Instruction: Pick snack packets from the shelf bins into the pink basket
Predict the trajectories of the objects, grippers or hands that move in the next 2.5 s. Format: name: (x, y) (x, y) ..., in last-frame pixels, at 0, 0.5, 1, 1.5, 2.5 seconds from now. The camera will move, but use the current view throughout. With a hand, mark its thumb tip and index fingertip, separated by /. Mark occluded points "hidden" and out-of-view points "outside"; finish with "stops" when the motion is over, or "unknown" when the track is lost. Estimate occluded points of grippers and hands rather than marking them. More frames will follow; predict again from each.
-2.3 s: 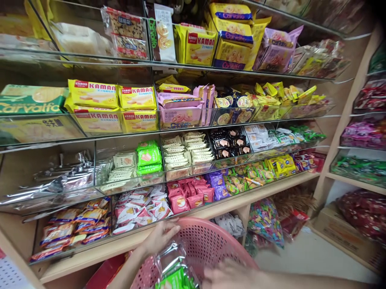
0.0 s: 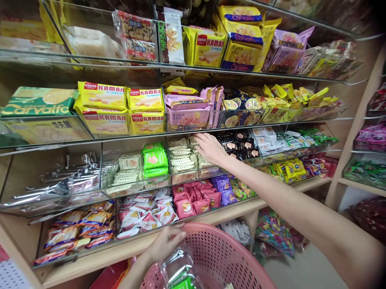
pink plastic basket: hidden (207, 265) (207, 265) (207, 267) outside
right hand: (197, 145)/(193, 138) (191, 165)/(186, 151) (191, 159)/(185, 156) (177, 154)/(184, 147) (200, 153)/(194, 147)

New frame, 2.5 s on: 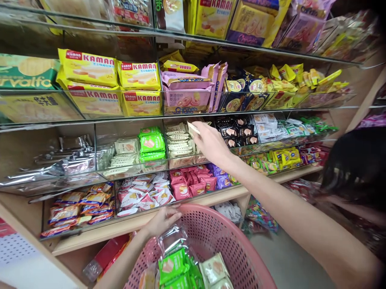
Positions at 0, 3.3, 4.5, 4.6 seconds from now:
pink plastic basket: (199, 257) (199, 240) (197, 236) (195, 235)

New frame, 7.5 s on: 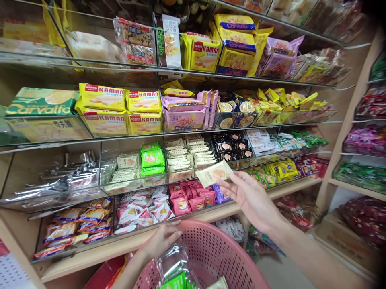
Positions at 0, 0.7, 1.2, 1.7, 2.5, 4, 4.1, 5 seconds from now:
pink plastic basket: (201, 262) outside (202, 288) (200, 281) (201, 264) stops
cream snack packet: (214, 173) (218, 261) (205, 258) (204, 262) (203, 268) stops
right hand: (229, 174)/(232, 176) (213, 245)/(214, 247) (200, 249)/(199, 250) unknown

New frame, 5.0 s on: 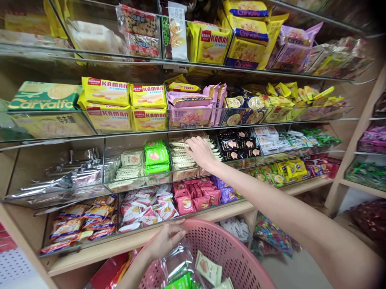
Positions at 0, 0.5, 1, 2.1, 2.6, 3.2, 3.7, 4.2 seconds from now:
pink plastic basket: (207, 262) (207, 266) (207, 276) (206, 270) (206, 265) (207, 262) stops
cream snack packet: (192, 144) (199, 160) (218, 251) (210, 268) (208, 270) (209, 266) stops
right hand: (188, 147)/(186, 146) (203, 156)/(201, 157) (219, 243)/(214, 237) (213, 264)/(204, 259) (209, 265)/(197, 259) (194, 193)/(191, 195) (191, 141)/(188, 141) (188, 138)/(186, 140)

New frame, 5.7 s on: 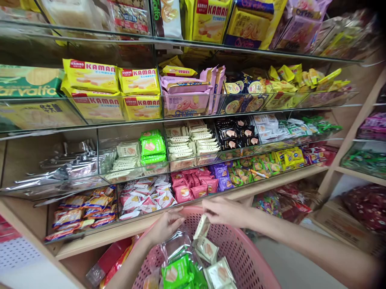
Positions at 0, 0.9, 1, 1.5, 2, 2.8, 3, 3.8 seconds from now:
pink plastic basket: (202, 258) (201, 257) (201, 257) (202, 258) (202, 252) (203, 246) stops
cream snack packet: (202, 228) (208, 249) (208, 251) (201, 242) (198, 242) (203, 246) stops
cream snack packet: hidden hidden hidden hidden hidden hidden (172, 135) (183, 128)
right hand: (210, 214)/(208, 216) (200, 233)/(197, 236) (199, 233)/(195, 234) (209, 259)/(200, 238) (206, 255)/(196, 233) (172, 141)/(169, 138) (171, 139)/(169, 141) (188, 120)/(187, 121)

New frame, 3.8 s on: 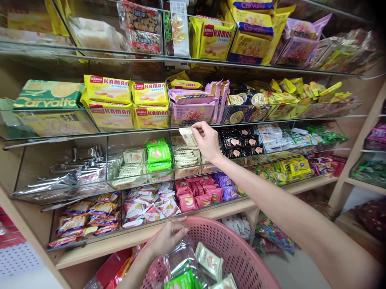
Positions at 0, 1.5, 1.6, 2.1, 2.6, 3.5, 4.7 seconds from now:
pink plastic basket: (209, 261) (210, 280) (210, 281) (210, 283) (209, 277) (207, 265) (206, 261)
cream snack packet: (189, 136) (231, 268) (232, 267) (222, 253) (204, 249) (198, 250) (200, 253)
right hand: (195, 129)/(193, 130) (219, 258)/(215, 260) (221, 264)/(216, 262) (214, 253)/(208, 246) (202, 254)/(194, 239) (213, 268)/(195, 235) (210, 262)/(198, 230)

